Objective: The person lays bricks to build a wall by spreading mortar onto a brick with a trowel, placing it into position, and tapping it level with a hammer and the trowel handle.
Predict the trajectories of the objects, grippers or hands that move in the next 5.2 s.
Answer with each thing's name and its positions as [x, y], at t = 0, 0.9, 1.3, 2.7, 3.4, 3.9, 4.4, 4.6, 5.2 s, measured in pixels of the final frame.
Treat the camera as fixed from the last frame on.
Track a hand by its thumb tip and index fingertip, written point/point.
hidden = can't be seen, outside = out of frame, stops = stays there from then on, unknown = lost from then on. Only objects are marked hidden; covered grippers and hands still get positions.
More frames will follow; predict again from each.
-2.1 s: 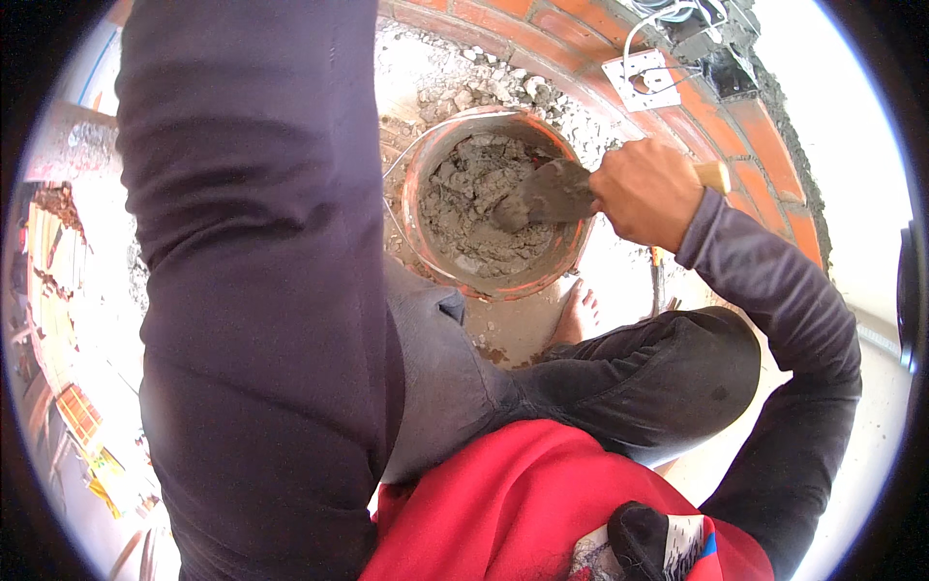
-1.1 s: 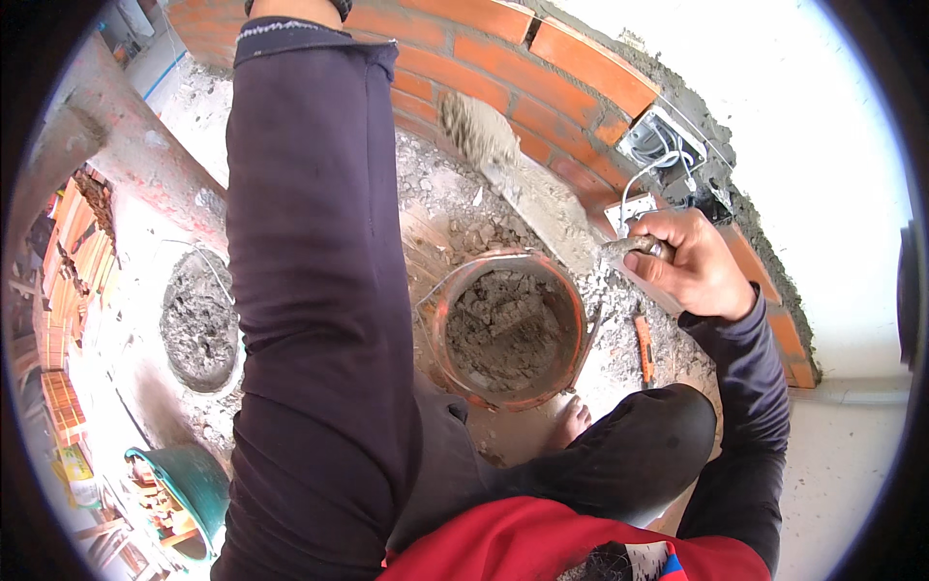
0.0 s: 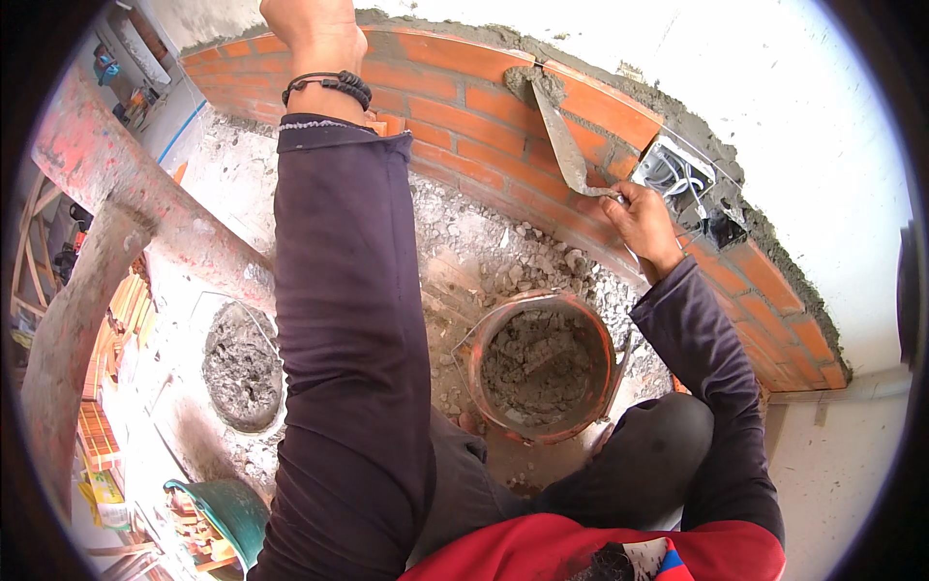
steel trowel with wooden handle: [569, 157] [557, 157] [531, 138] [551, 143] [584, 155] [596, 366] [579, 155] [564, 143] [645, 189]
right hand: [601, 203]/[606, 200] [590, 198]/[587, 206] [568, 177]/[572, 184] [583, 190]/[582, 198] [613, 203]/[621, 202] [652, 378]/[657, 383] [593, 220]/[599, 207] [572, 210]/[576, 200] [649, 257]/[649, 253]

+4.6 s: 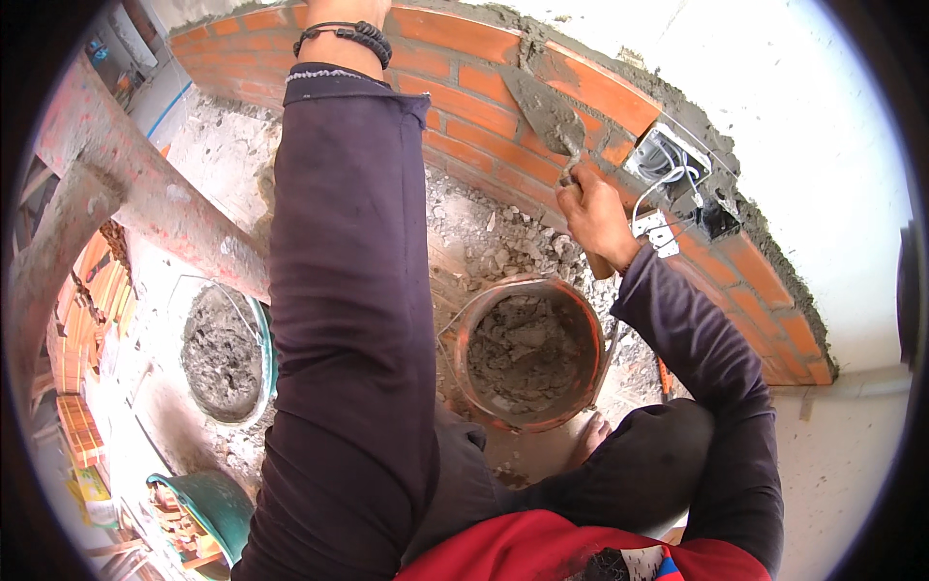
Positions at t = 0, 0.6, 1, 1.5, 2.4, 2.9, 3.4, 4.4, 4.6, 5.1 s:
steel trowel with wooden handle: [557, 126] [639, 176] [587, 126] [608, 118] [584, 124] [594, 139] [597, 32] [606, 32] [630, 24] [571, 101]
right hand: [564, 194]/[568, 184] [642, 244]/[640, 241] [611, 196]/[618, 190] [626, 189]/[630, 194] [594, 185]/[602, 195] [612, 196]/[621, 204] [647, 66]/[662, 73] [650, 47]/[670, 58] [675, 48]/[693, 61] [595, 149]/[606, 165]

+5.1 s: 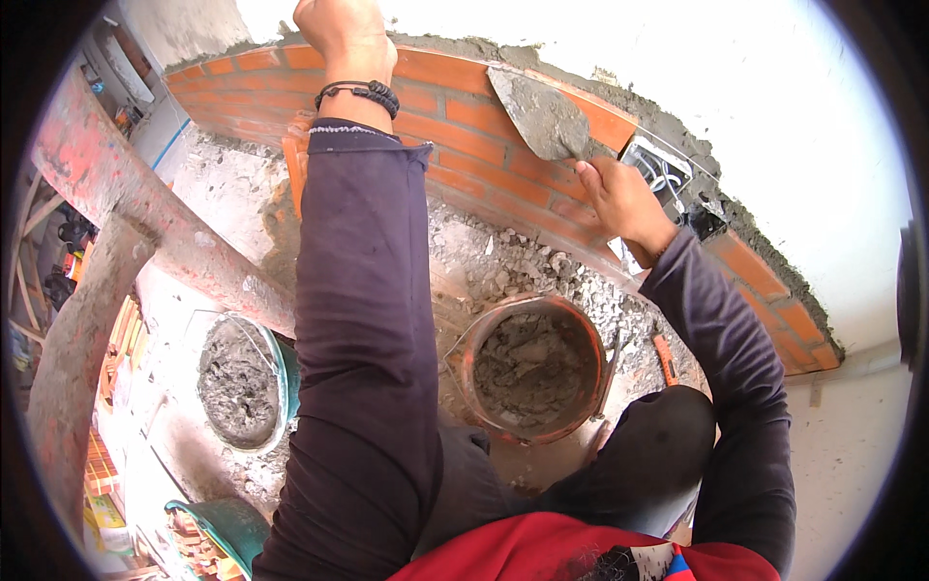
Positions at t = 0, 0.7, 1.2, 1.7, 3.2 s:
steel trowel with wooden handle: [553, 125] [552, 143] [575, 165] [562, 166] [571, 194]
right hand: [579, 168]/[591, 182] [573, 185]/[589, 199] [594, 230]/[601, 219] [563, 228]/[571, 221] [580, 257]/[587, 258]

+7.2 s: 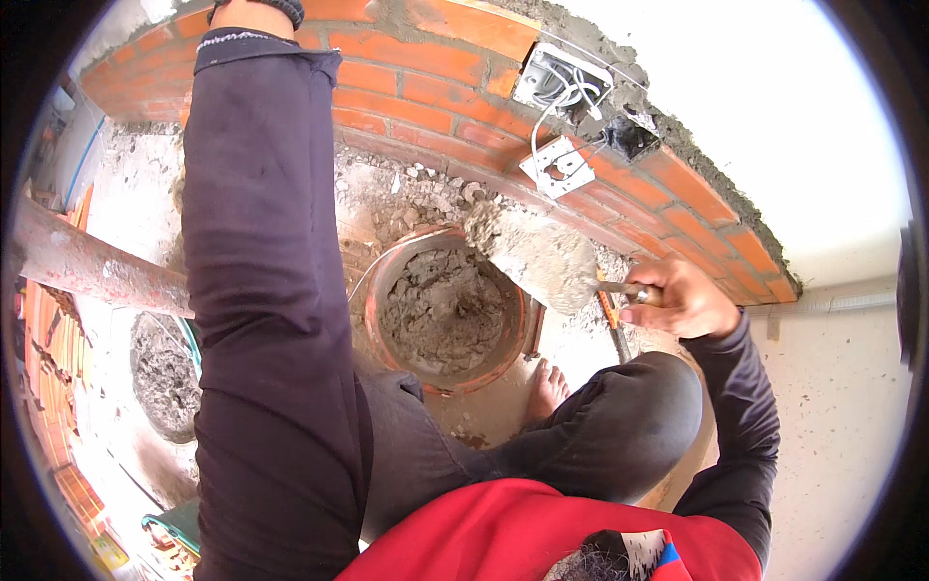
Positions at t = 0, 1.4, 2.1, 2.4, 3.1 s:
steel trowel with wooden handle: [559, 272] [487, 135] [493, 166] [483, 121] [478, 125]
orange mortar bucket: [447, 309] [447, 309] [444, 315] [376, 337] [372, 339]
right hand: [623, 318]/[631, 305] [504, 196]/[498, 210] [511, 230]/[507, 230] [460, 191]/[463, 196] [461, 185]/[458, 197]

